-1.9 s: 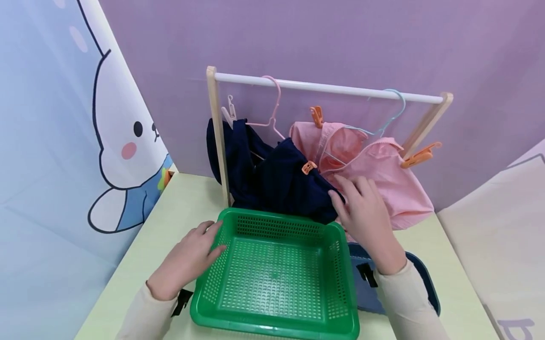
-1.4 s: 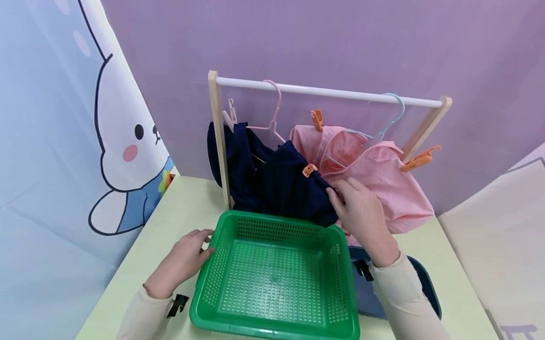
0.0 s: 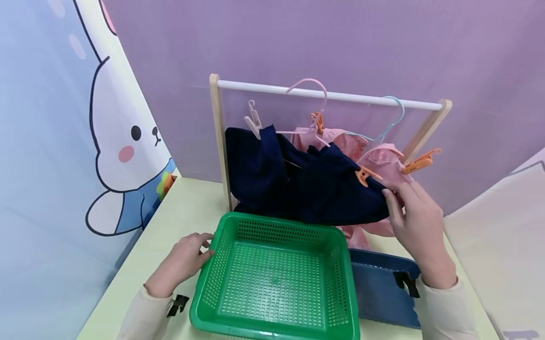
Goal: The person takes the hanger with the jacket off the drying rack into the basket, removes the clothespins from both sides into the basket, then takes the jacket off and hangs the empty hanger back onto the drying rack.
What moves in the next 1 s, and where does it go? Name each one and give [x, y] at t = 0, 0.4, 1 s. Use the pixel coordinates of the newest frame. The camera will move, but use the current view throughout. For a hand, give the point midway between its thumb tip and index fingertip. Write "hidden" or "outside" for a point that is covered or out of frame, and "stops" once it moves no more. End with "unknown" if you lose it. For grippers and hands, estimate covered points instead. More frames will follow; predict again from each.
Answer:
navy blue jacket: [302, 184] [309, 195] [303, 208]
pink wire hanger: [313, 135] [322, 160] [312, 188]
orange clothespin: [366, 176] [380, 200] [383, 224]
pale pink clothespin: [253, 120] [257, 140] [235, 175]
left hand: [211, 247] [211, 235] [221, 185]
right hand: [384, 189] [400, 211] [399, 227]

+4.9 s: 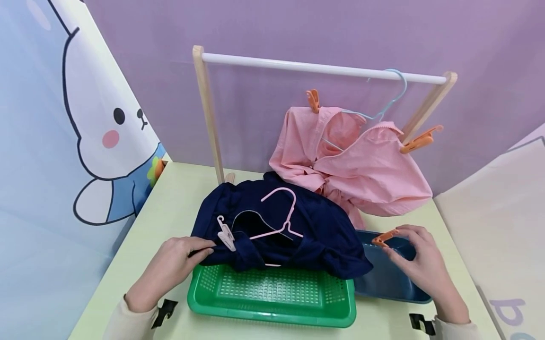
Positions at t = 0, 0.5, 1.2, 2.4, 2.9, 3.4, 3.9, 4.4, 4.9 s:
navy blue jacket: [281, 231] [280, 231] [282, 231] [290, 230] [289, 229] [287, 228] [297, 226] [300, 227] [295, 227]
orange clothespin: [384, 238] [386, 245] [369, 261] hidden hidden hidden hidden hidden hidden
right hand: [388, 244] [387, 251] [378, 244] [227, 232] [221, 236] [216, 233] [218, 238] [224, 238] [220, 232]

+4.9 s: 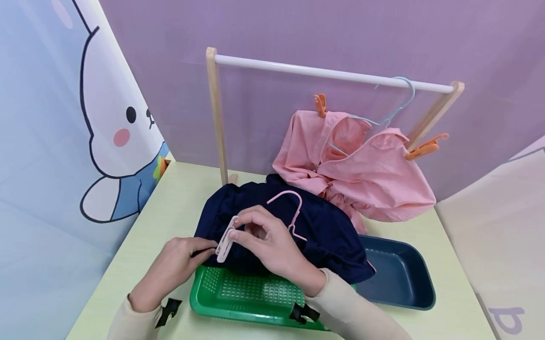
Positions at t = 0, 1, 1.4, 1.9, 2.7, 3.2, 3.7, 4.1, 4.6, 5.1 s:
navy blue jacket: [300, 230] [289, 233] [284, 234] [284, 235] [285, 235] [283, 234] [284, 233] [283, 231] [281, 232] [275, 226]
pink wire hanger: [292, 231] [291, 232] [290, 233] [291, 233] [292, 233] [292, 232] [291, 227] [284, 227] [283, 227] [271, 221]
pale pink clothespin: [227, 239] [329, 223] [377, 234] [391, 246] hidden hidden hidden hidden hidden hidden
right hand: [229, 233] [332, 227] [375, 239] [391, 249] [340, 255] [333, 255] [335, 251] [330, 250] [323, 241] [317, 239]

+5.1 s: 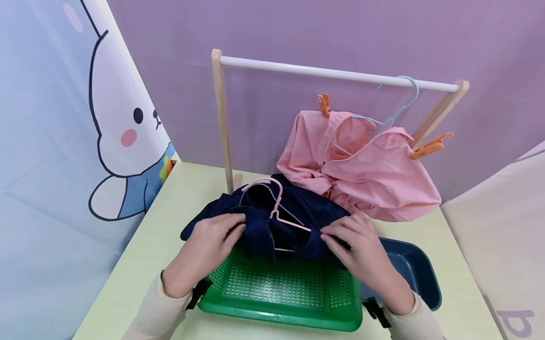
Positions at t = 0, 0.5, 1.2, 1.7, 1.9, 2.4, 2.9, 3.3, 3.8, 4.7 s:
navy blue jacket: [278, 225] [276, 226] [276, 227] [276, 226] [277, 227] [280, 232] [284, 227] [285, 219] [284, 221] [279, 238]
pink wire hanger: [275, 219] [267, 216] [254, 211] [252, 209] [252, 207] [277, 217] [319, 231] [343, 235] [358, 239] [394, 213]
left hand: [246, 223] [237, 220] [224, 218] [223, 216] [225, 215] [247, 221] [286, 232] [307, 236] [300, 240] [215, 249]
right hand: [320, 237] [339, 245] [359, 251] [359, 254] [356, 259] [361, 248] [339, 236] [357, 240] [378, 240] [417, 216]

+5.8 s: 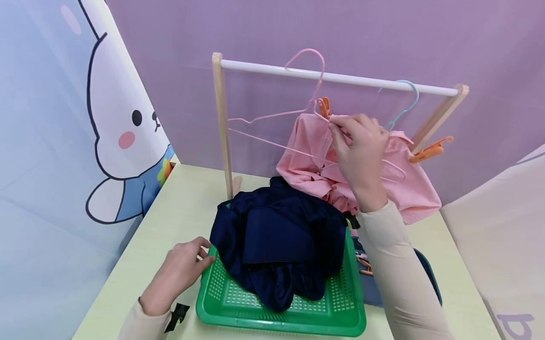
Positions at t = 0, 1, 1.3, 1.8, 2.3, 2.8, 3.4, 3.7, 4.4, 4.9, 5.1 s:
pink wire hanger: [312, 121] [273, 122] [264, 125] stops
right hand: [327, 121] [290, 132] [305, 153] [329, 198] [322, 213] [324, 210] [313, 260] [309, 272] [314, 211] [301, 201] [304, 201]

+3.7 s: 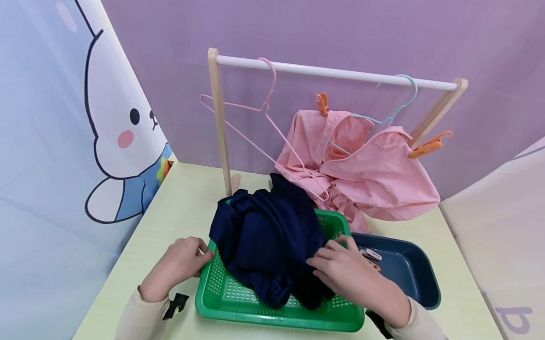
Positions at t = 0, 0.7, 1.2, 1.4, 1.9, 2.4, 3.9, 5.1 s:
right hand: [308, 269] [313, 208] [300, 198] [303, 199] [322, 229] [320, 258] [293, 203] [306, 235]

